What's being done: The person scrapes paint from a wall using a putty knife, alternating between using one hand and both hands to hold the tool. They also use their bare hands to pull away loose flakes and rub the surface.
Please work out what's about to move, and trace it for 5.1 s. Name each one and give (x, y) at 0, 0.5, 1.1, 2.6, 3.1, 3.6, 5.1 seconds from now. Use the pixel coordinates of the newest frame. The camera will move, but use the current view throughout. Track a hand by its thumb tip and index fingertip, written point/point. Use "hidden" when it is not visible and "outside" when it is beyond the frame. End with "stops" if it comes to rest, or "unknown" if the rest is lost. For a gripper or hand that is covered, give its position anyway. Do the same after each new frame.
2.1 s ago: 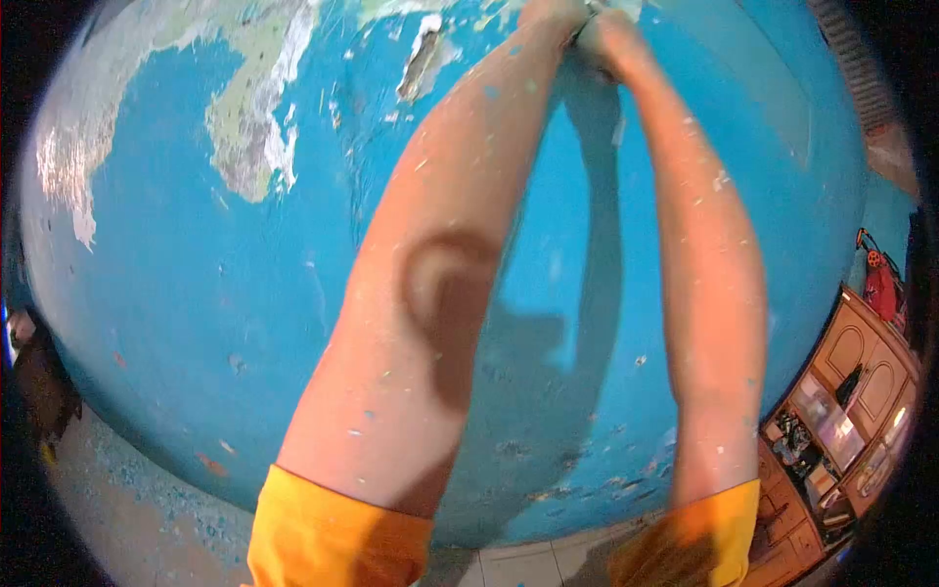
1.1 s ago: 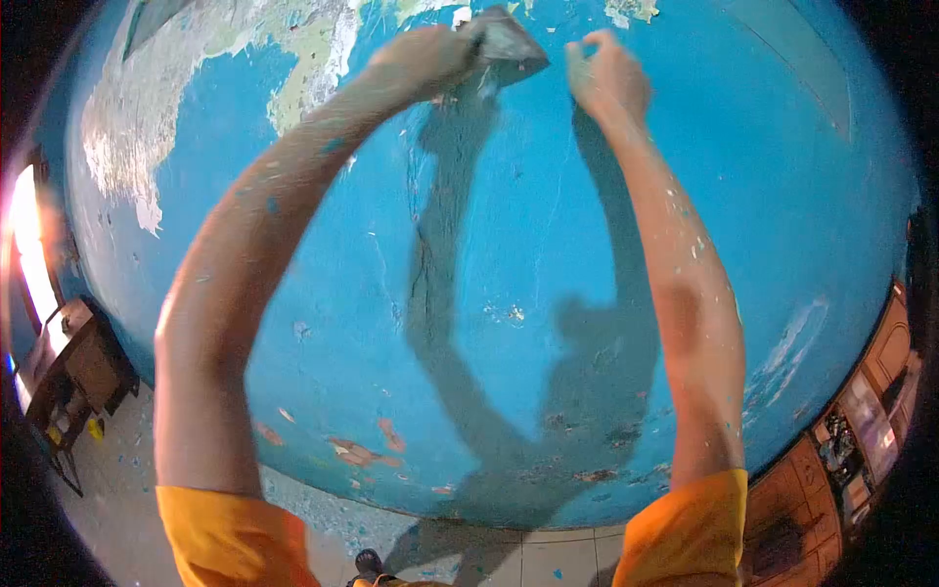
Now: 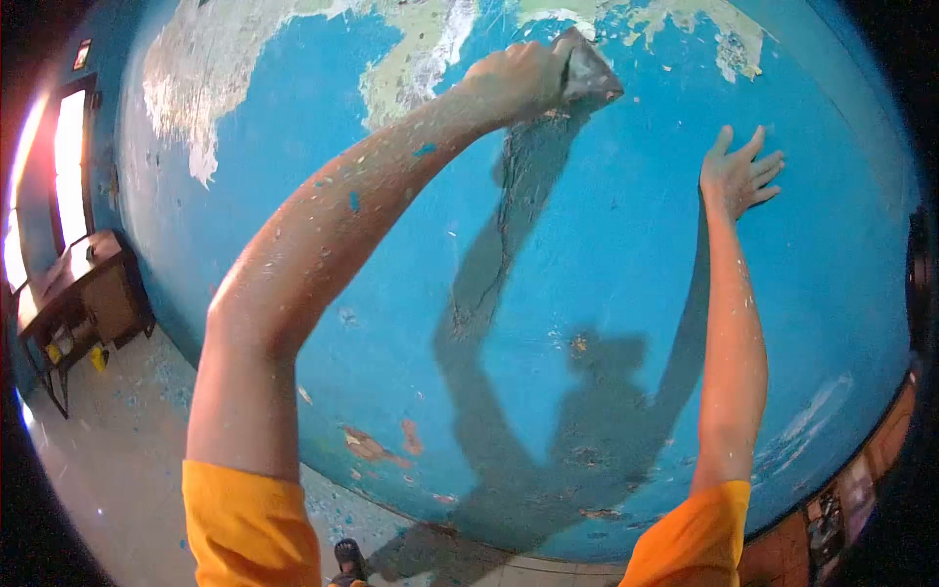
metal putty knife with dark handle: (572, 73) (566, 59) (471, 17) hidden (724, 76) (704, 91) hidden
left hand: (560, 85)/(557, 49) (573, 52)/(570, 23) outside unknown

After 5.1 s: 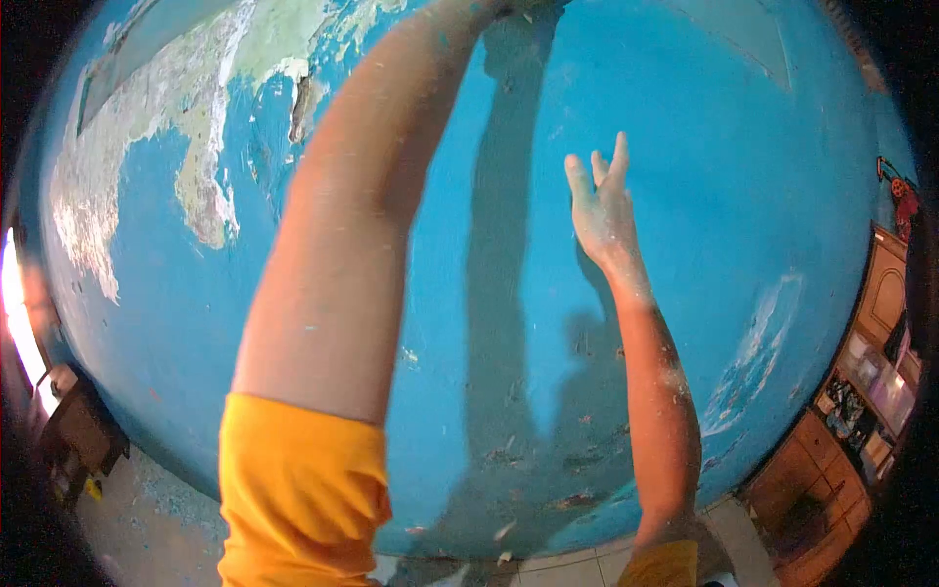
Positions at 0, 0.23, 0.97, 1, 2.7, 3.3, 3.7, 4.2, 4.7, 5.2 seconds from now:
metal putty knife with dark handle: hidden (477, 16) (499, 27) (506, 23) (488, 6) (579, 54) (518, 44) (413, 65) (358, 89) (365, 68)

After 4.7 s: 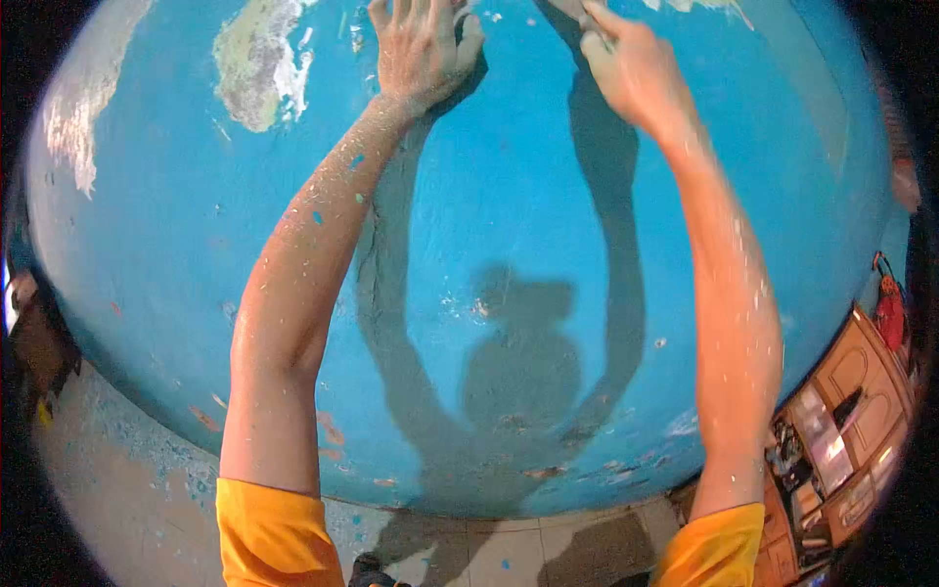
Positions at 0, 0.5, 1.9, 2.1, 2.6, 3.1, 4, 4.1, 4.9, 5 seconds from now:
metal putty knife with dark handle: (578, 10) outside outside outside outside outside outside outside (274, 3) (266, 0)
left hand: (475, 14)/outside (459, 20)/outside (440, 20)/(416, 0) (385, 23)/(363, 5) (365, 48)/(359, 24) (353, 65)/(349, 43) (375, 111)/(370, 80) (375, 112)/(368, 82) (389, 110)/(381, 71) (386, 114)/(376, 75)
right hand: (601, 47)/(597, 16) (603, 25)/outside outside outside outside outside outside (302, 8)/outside (293, 21)/outside (291, 13)/outside

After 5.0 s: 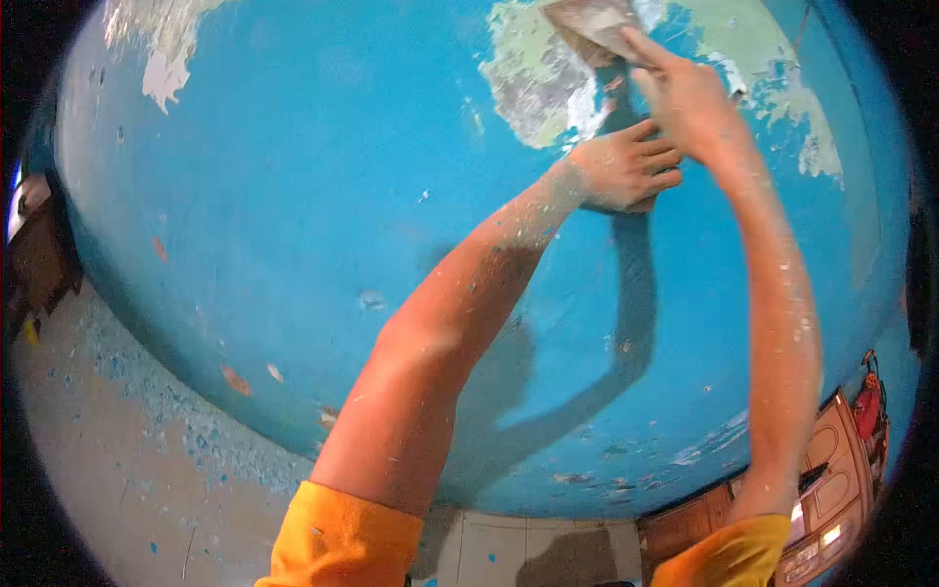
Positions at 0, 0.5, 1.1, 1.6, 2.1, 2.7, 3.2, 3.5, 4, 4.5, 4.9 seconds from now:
metal putty knife with dark handle: (609, 29) (605, 40) (605, 59) (725, 140) (643, 146) (646, 131) (651, 87) (617, 98) (532, 81) (552, 80) (534, 93)
left hand: (655, 198)/(669, 169) (646, 192)/(663, 169) (642, 190)/(665, 161) (625, 118)/(611, 109) (553, 56)/(540, 50) (551, 62)/(541, 43) (598, 104)/(580, 79) (630, 94)/(614, 100) (499, 83)/(523, 36) (518, 87)/(562, 58) (505, 103)/(533, 78)
right hand: (644, 74)/(630, 33) (633, 66)/(620, 28) (618, 43)/(618, 7) (733, 161)/(742, 127) (692, 181)/(668, 139) (660, 172)/(662, 126) (650, 109)/(656, 70) (632, 123)/(630, 121) (678, 64)/(723, 54) (690, 48)/(721, 40) (687, 48)/(711, 35)

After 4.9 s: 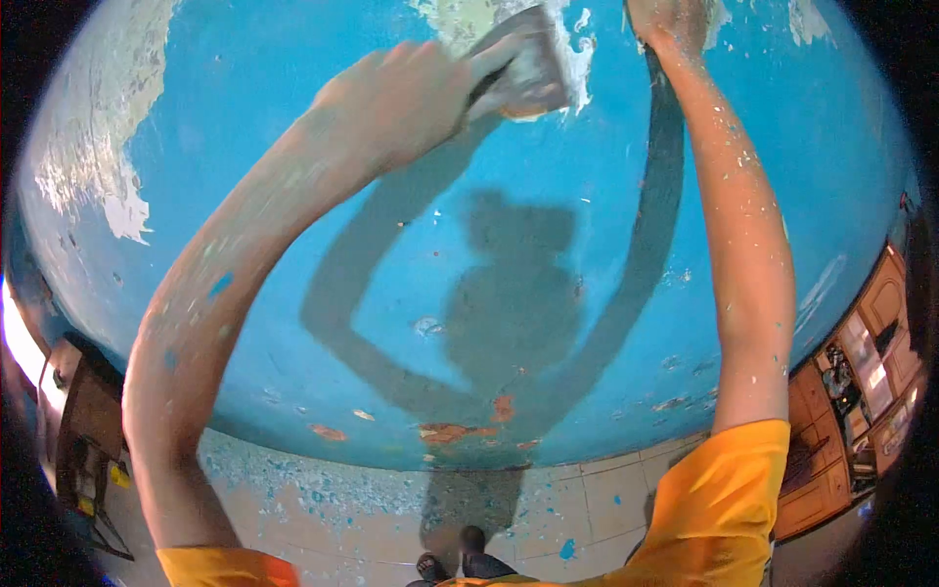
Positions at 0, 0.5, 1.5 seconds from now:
metal putty knife with dark handle: (506, 70) (530, 74) (538, 99)
left hand: (479, 97)/(496, 52) (522, 92)/(549, 40) (542, 121)/(544, 54)

